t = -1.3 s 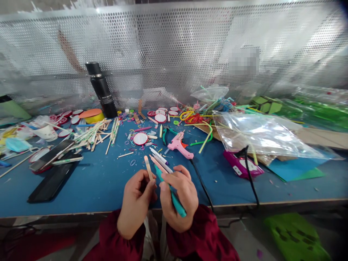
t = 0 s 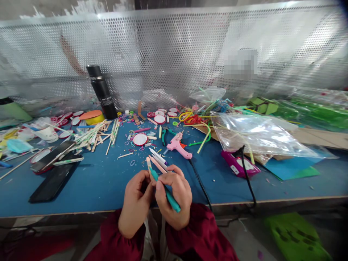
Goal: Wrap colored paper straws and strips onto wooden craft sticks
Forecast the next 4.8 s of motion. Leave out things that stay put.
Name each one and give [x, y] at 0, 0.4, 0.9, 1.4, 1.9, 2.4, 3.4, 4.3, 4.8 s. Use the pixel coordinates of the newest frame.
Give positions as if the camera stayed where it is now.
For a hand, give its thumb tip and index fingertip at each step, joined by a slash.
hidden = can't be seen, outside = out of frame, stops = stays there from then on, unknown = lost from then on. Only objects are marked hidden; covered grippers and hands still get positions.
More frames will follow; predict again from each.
wooden craft stick: [150, 170] [150, 170] [149, 168] [150, 168] [148, 168] [148, 168] [141, 170] stops
teal marker: [166, 191] [166, 188] [165, 192] [165, 191] [165, 192] [165, 189] [155, 169] [155, 172] [155, 172]
left hand: [157, 179]/[153, 188] [156, 179]/[154, 187] [157, 179]/[152, 188] [155, 179]/[153, 187] [156, 178]/[154, 186] [155, 178]/[154, 186] [148, 177]/[149, 178] stops
right hand: [161, 182]/[159, 186] [163, 180]/[161, 186] [160, 183]/[159, 188] [161, 181]/[159, 187] [160, 182]/[159, 188] [160, 181]/[158, 186] [159, 172]/[155, 167] [162, 168]/[162, 171] [165, 158]/[166, 160]

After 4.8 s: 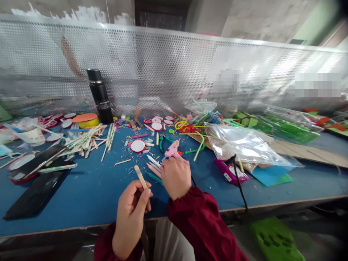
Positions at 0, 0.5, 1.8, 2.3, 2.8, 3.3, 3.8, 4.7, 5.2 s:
white marker with purple end: [156, 162] [156, 162] [171, 173] [177, 179] [171, 199] [170, 200] [170, 201] [181, 201] [190, 189]
left hand: [148, 187]/[150, 187] [149, 186]/[150, 186] [153, 185]/[153, 187] [153, 185]/[152, 187] [154, 186]/[153, 194] [155, 187]/[154, 194] [154, 187]/[153, 193] [154, 186]/[154, 191] [152, 186]/[151, 188]
right hand: [163, 165]/[164, 168] [162, 165]/[165, 165] [182, 165]/[176, 164] [174, 174]/[176, 179] [160, 194]/[158, 191] [157, 190]/[158, 192] [158, 190]/[159, 192] [165, 192]/[165, 192] [175, 180]/[173, 182]

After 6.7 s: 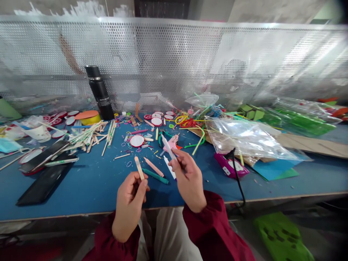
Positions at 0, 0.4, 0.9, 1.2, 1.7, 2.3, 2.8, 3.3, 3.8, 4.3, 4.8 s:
light gray marker: [169, 149] [170, 158] [171, 160] [175, 162] [166, 175] [163, 183] [161, 189] [161, 189] [161, 191] [166, 172] [159, 160]
right hand: [174, 160]/[172, 153] [179, 158]/[178, 162] [180, 158]/[179, 165] [178, 161]/[181, 164] [167, 169]/[168, 175] [158, 180]/[155, 175] [154, 182]/[155, 184] [154, 183]/[154, 185] [155, 184]/[154, 187] [164, 175]/[158, 166] [162, 169]/[157, 167]

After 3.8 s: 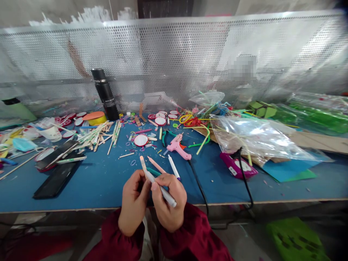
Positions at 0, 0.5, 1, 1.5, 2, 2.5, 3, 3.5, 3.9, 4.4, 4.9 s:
light gray marker: [162, 188] [167, 170] [161, 158] [164, 165] stops
cream marker: [153, 138] [153, 138] [153, 138] [153, 138] [153, 138] [152, 138] [163, 130] [176, 166] [164, 166] [164, 187] [160, 187]
right hand: [157, 182]/[156, 185] [167, 173]/[161, 164] [166, 168]/[160, 166] [166, 168]/[160, 167] [164, 144]/[163, 147] [156, 139]/[157, 138] [171, 136]/[171, 136] [190, 155]/[191, 164] [180, 161]/[165, 162] [160, 182]/[160, 175] [156, 181]/[154, 184]

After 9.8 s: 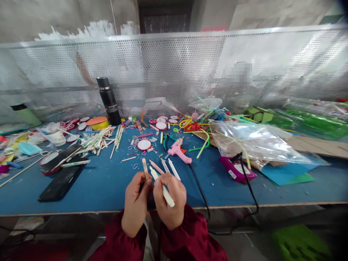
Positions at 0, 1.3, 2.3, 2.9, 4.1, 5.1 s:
wooden craft stick: [146, 170] [147, 172] [134, 173] [141, 172] [142, 170] [147, 169]
cream marker: [162, 187] [161, 197] [152, 172] [160, 181] [160, 181] hidden
pale yellow-green marker: [162, 137] [162, 137] [162, 137] [162, 137] [157, 122] [164, 185]
left hand: [152, 178]/[153, 186] [152, 183]/[153, 186] [142, 179]/[145, 184] [147, 179]/[150, 183] [147, 177]/[150, 179] [153, 175]/[155, 176]
right hand: [160, 181]/[157, 187] [158, 190]/[155, 192] [157, 181]/[152, 181] [172, 154]/[171, 156] [166, 111]/[164, 122] [157, 178]/[155, 177]

